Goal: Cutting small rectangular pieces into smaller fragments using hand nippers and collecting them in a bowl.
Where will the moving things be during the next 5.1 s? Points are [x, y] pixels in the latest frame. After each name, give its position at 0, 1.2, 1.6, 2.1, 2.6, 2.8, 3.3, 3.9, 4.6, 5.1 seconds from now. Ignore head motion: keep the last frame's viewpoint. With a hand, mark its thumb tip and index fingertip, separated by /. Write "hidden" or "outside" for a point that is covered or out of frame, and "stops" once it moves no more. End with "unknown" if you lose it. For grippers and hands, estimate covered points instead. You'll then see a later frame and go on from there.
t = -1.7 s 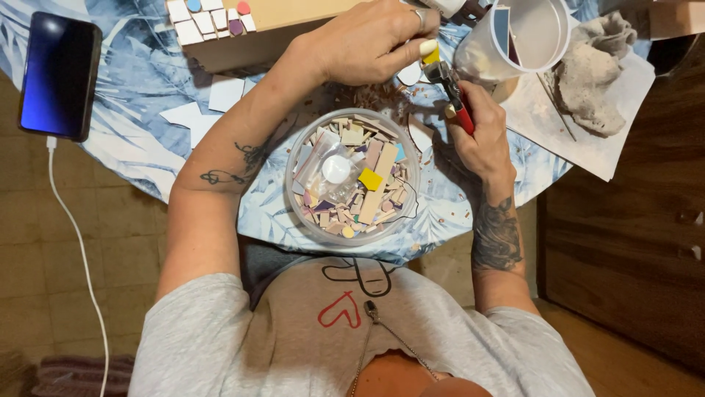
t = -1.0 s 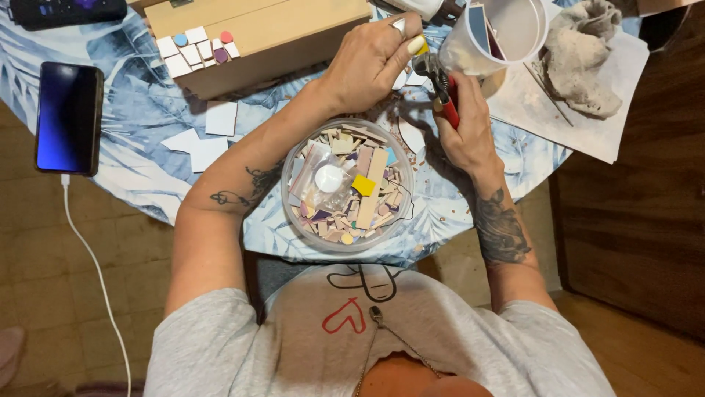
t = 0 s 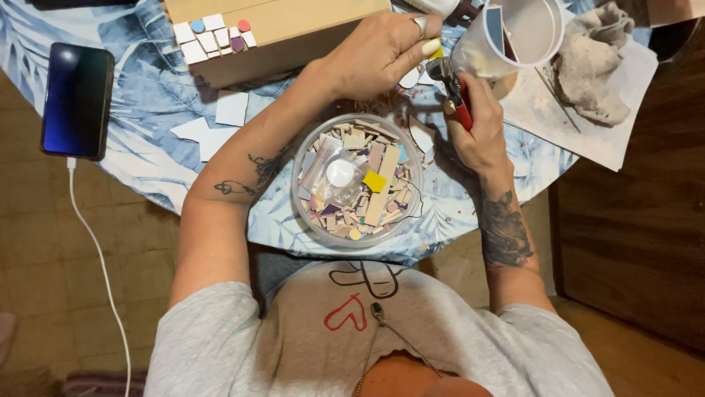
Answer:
red-handled tile nippers: [455, 94] [454, 100] [450, 101] [446, 105] [460, 97] [461, 96] [459, 99] [459, 97] [460, 100] [453, 102]
small yellow tile piece: [436, 52] [431, 64] [422, 68] [418, 71] [445, 53] [445, 55] [444, 57] [443, 56] [442, 62] [431, 68]
left hand: [432, 49]/[403, 56] [423, 61]/[408, 58] [428, 63]/[408, 59] [412, 68]/[390, 67] [445, 50]/[427, 55] [447, 50]/[432, 58] [444, 52]/[424, 60] [442, 53]/[425, 58] [443, 56]/[424, 61] [433, 62]/[403, 65]
right hand: [452, 114]/[458, 76] [454, 121]/[453, 97] [450, 118]/[447, 82] [450, 124]/[444, 87] [457, 113]/[458, 84] [457, 113]/[460, 84] [458, 117]/[460, 89] [461, 117]/[460, 83] [467, 118]/[464, 105] [456, 120]/[454, 83]

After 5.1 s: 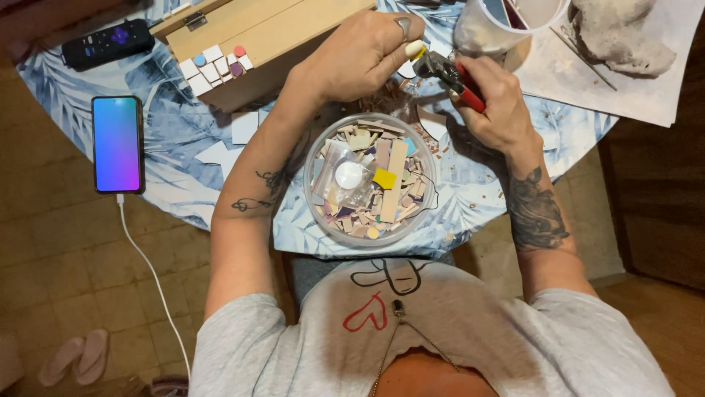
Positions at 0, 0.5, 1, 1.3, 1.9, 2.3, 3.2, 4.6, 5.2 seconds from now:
small yellow tile piece: [420, 53] [416, 57] [418, 55] [430, 36] [427, 45] [421, 46] [435, 42] [433, 42] [430, 45]
left hand: [419, 47]/[392, 56] [416, 53]/[394, 57] [421, 48]/[391, 58] [429, 37]/[419, 42] [428, 42]/[412, 50] [419, 45]/[398, 53] [431, 39]/[417, 50] [430, 37]/[418, 48] [427, 45]/[411, 51]
right hand: [463, 100]/[455, 62] [461, 105]/[452, 64] [460, 103]/[452, 64] [462, 98]/[461, 62] [467, 97]/[463, 71] [461, 98]/[456, 61] [472, 97]/[471, 79] [470, 96]/[465, 58] [473, 98]/[465, 72]

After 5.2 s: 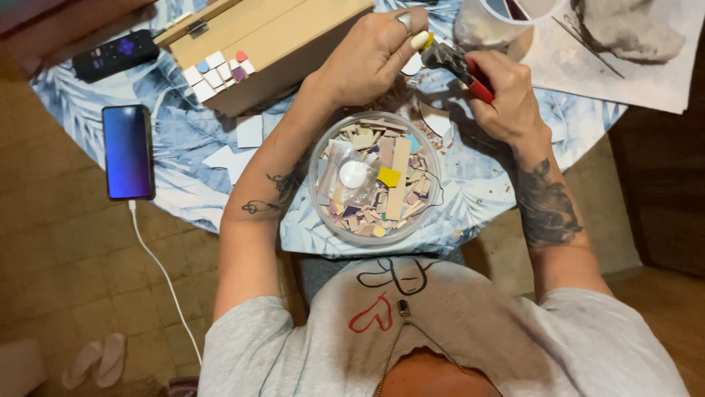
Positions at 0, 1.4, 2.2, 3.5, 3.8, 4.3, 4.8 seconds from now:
right hand: [475, 92]/[465, 67] [470, 91]/[466, 54] [467, 92]/[463, 62] [467, 89]/[465, 52] [469, 91]/[465, 52] [477, 93]/[473, 80] [462, 95]/[456, 55]

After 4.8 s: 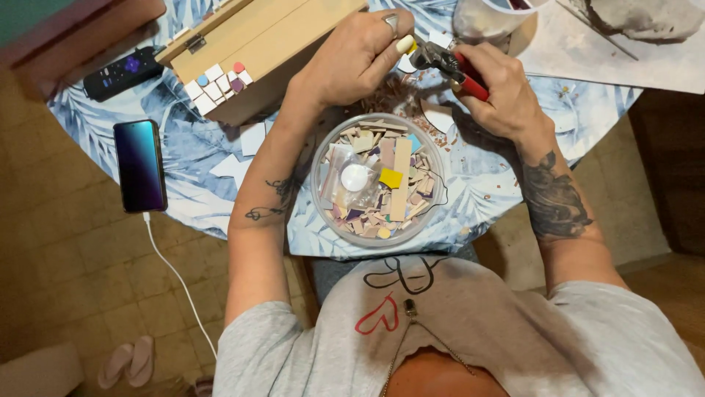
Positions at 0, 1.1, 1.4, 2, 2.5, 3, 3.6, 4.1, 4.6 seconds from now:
red-handled tile nippers: [457, 73] [462, 67] [465, 68] [456, 73] [458, 75] [459, 74] [460, 74] [453, 90] [453, 89]
small yellow tile piece: [411, 47] [421, 39] [422, 40] [410, 54] [412, 57] [414, 56] [411, 58] [401, 82] [402, 82]
left hand: [411, 41]/[395, 50] [417, 35]/[406, 49] [417, 36]/[404, 50] [407, 51]/[390, 56] [412, 51]/[388, 62] [414, 52]/[392, 61] [405, 59]/[396, 65] [394, 83]/[383, 84] [396, 84]/[381, 82]
right hand: [462, 91]/[454, 51] [468, 88]/[463, 49] [477, 84]/[474, 77] [463, 89]/[453, 52] [465, 92]/[454, 53] [469, 93]/[455, 56] [468, 88]/[453, 55] [473, 108]/[452, 72] [473, 109]/[451, 77]

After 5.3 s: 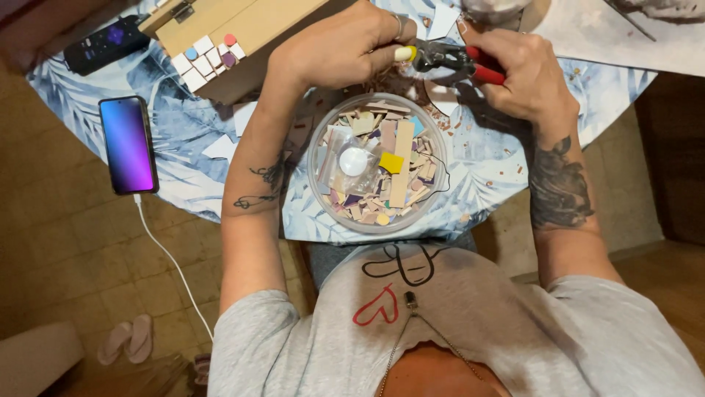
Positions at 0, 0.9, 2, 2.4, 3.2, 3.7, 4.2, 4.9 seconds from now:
red-handled tile nippers: [465, 63] [505, 25] [495, 35] [477, 43] [459, 37] [463, 37] stops
small yellow tile piece: [412, 53] hidden [448, 30] [443, 46] outside outside outside outside
left hand: [410, 53]/[387, 55] [436, 18]/[450, 24] [430, 70]/[456, 41] [442, 41]/[446, 59] outside outside outside outside
right hand: [484, 76]/[473, 57] [461, 63]/[455, 38] [455, 37]/[480, 10] [449, 47]/[470, 14] [460, 59]/[460, 15] [458, 57]/[462, 10] [464, 62]/[464, 15] [468, 66]/[463, 22]

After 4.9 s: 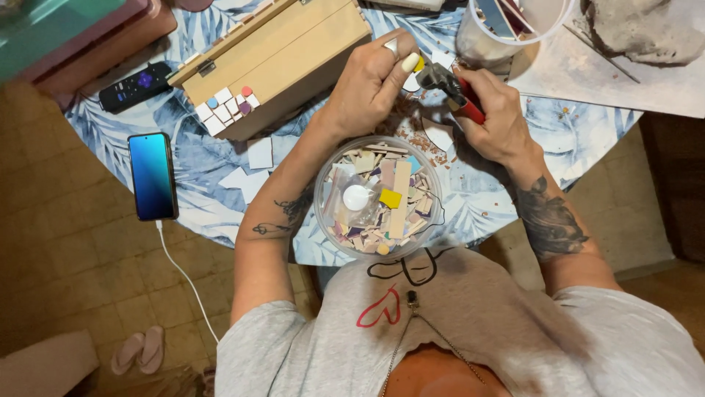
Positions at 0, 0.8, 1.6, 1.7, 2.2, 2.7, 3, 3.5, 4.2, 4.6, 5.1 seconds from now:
red-handled tile nippers: [457, 94] [453, 97] [456, 99] [456, 99] [456, 98] [456, 98] [457, 96] [469, 78] [476, 80] [507, 80] [473, 89]
small yellow tile piece: [419, 64] [411, 73] [415, 76] [415, 76] [415, 75] [414, 75] [413, 77] [412, 47] [426, 60] [448, 78] hidden
left hand: [412, 57]/[404, 71] [406, 67]/[403, 73] [410, 70]/[403, 79] [410, 72]/[404, 78] [408, 71]/[404, 77] [408, 69]/[401, 78] [404, 72]/[397, 80] [402, 51]/[416, 66] [410, 83]/[429, 75] [427, 100]/[446, 86] [432, 85]/[443, 103]
right hand: [460, 115]/[455, 78] [459, 117]/[453, 76] [460, 117]/[451, 79] [459, 117]/[451, 82] [461, 119]/[451, 79] [466, 115]/[453, 84] [464, 112]/[453, 80] [455, 96]/[457, 71] [460, 98]/[462, 63] [443, 92]/[480, 65] [435, 99]/[455, 73]

